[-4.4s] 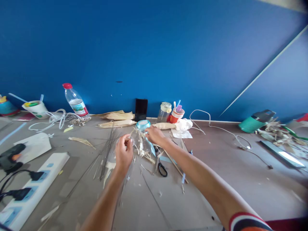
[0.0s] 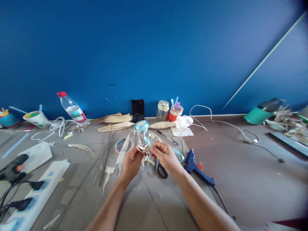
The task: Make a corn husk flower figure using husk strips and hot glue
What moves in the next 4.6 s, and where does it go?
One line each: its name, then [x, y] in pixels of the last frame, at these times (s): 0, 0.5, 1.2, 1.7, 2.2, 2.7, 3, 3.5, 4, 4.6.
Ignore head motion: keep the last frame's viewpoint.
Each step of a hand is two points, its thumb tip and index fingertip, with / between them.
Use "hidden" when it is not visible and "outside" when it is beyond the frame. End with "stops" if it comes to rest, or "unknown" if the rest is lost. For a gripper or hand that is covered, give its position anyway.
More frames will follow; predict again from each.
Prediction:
corn husk flower: [143, 150] [139, 148] [136, 149] [142, 151] [144, 151] [149, 153] [150, 154] stops
thin wooden stick: hidden hidden [178, 170] [181, 170] [169, 169] [172, 169] hidden hidden hidden hidden
left hand: [145, 152]/[145, 153] [142, 151]/[141, 149] [141, 149]/[141, 148] [144, 152]/[145, 153] [139, 150]/[142, 151] [144, 152]/[148, 153] [144, 152]/[148, 153] [144, 152]/[148, 154] [147, 154]/[150, 155] [148, 155]/[151, 155]
right hand: [149, 147]/[151, 153] [160, 142]/[161, 147] [172, 154]/[167, 154] [169, 152]/[169, 154] [156, 155]/[150, 156] [155, 156]/[156, 164] [154, 154]/[161, 165] [161, 157]/[153, 158] [156, 154]/[159, 164] [155, 153]/[161, 165]

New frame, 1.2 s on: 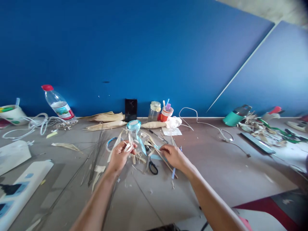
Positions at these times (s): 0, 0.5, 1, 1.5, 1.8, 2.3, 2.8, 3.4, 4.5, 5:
corn husk flower: [129, 147] [135, 148] [137, 149] [142, 151] [142, 151] [143, 150] [144, 152] stops
thin wooden stick: [168, 165] [170, 166] [160, 165] [162, 165] hidden hidden hidden hidden [165, 167] [167, 166]
left hand: [134, 146]/[134, 146] [137, 150]/[138, 151] [132, 148]/[134, 149] [137, 149]/[140, 151] [137, 150]/[140, 151] [137, 150]/[140, 151] [139, 151]/[142, 152] [140, 152]/[143, 153] [139, 152]/[142, 155] [140, 152]/[144, 153]
right hand: [163, 151]/[159, 151] [160, 150]/[160, 152] [148, 153]/[142, 154] [147, 153]/[148, 161] [146, 151]/[152, 161] [153, 155]/[146, 156] [148, 152]/[150, 160] [147, 150]/[152, 161] [156, 142]/[152, 156] [148, 147]/[151, 163]

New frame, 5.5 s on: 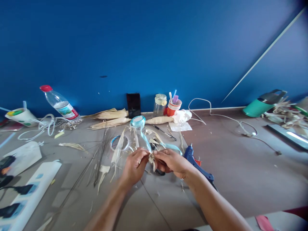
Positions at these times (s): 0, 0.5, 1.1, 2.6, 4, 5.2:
corn husk flower: [152, 159] [149, 157] [143, 152] [149, 154] [138, 145] [129, 143]
thin wooden stick: [175, 170] [177, 169] [168, 179] [174, 174] [178, 169] hidden
left hand: [147, 155]/[151, 159] [143, 155]/[147, 157] [136, 152]/[141, 151] [142, 153]/[146, 151] [135, 148]/[137, 149] [126, 146]/[127, 149]
right hand: [153, 150]/[157, 167] [164, 144]/[166, 159] [153, 149]/[148, 166] [154, 151]/[157, 163] [165, 141]/[163, 153] [126, 109]/[139, 106]

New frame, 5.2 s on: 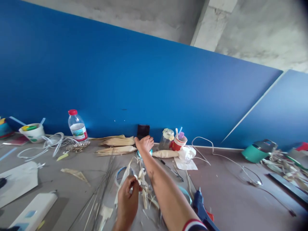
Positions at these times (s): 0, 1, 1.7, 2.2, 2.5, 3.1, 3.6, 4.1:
right hand: [137, 138]/[148, 136] [137, 136]/[149, 135] [148, 139]/[143, 134] [151, 142]/[147, 137] [149, 145]/[143, 140] [147, 147]/[141, 143] [146, 146]/[141, 144] [146, 144]/[140, 140]

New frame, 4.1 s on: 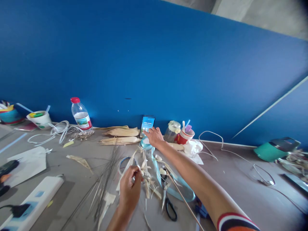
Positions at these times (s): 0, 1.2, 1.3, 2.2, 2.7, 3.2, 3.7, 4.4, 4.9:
corn husk flower: [144, 169] [144, 169] [144, 169] [144, 170] [150, 174] [159, 181] [162, 186] [157, 183] [152, 175]
left hand: [139, 173]/[141, 175] [140, 173]/[142, 174] [140, 173]/[142, 174] [141, 173]/[141, 173] [148, 177]/[148, 178] [155, 184]/[156, 182] [159, 185]/[158, 184] [158, 183]/[156, 179] [149, 177]/[148, 173]
right hand: [150, 135]/[144, 132] [154, 137]/[148, 133] [155, 139]/[149, 135] [158, 162]/[152, 157] [167, 176]/[160, 177] [172, 177]/[167, 185] [170, 186]/[170, 191] [177, 178]/[174, 179] [181, 172]/[178, 172]

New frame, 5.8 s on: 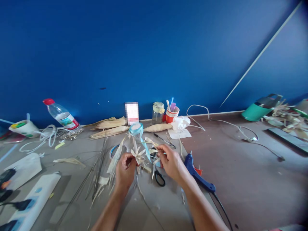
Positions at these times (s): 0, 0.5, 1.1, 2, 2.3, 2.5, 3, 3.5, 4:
corn husk flower: [138, 155] [141, 160] [144, 161] [147, 163] [147, 162] [146, 162] [136, 157] [143, 160] [145, 163]
thin wooden stick: [168, 160] hidden hidden hidden hidden hidden [164, 187] hidden hidden
left hand: [135, 158]/[136, 158] [136, 160]/[139, 160] [139, 161]/[142, 162] [142, 163]/[144, 167] [141, 163]/[144, 166] [141, 163]/[143, 167] [133, 159]/[134, 159] [137, 162]/[140, 165] [139, 162]/[143, 164]
right hand: [160, 153]/[155, 150] [151, 163]/[143, 162] [149, 157]/[153, 168] [149, 158]/[154, 168] [151, 156]/[156, 164] [153, 156]/[156, 165] [146, 158]/[147, 166] [151, 151]/[152, 163] [148, 158]/[150, 168]

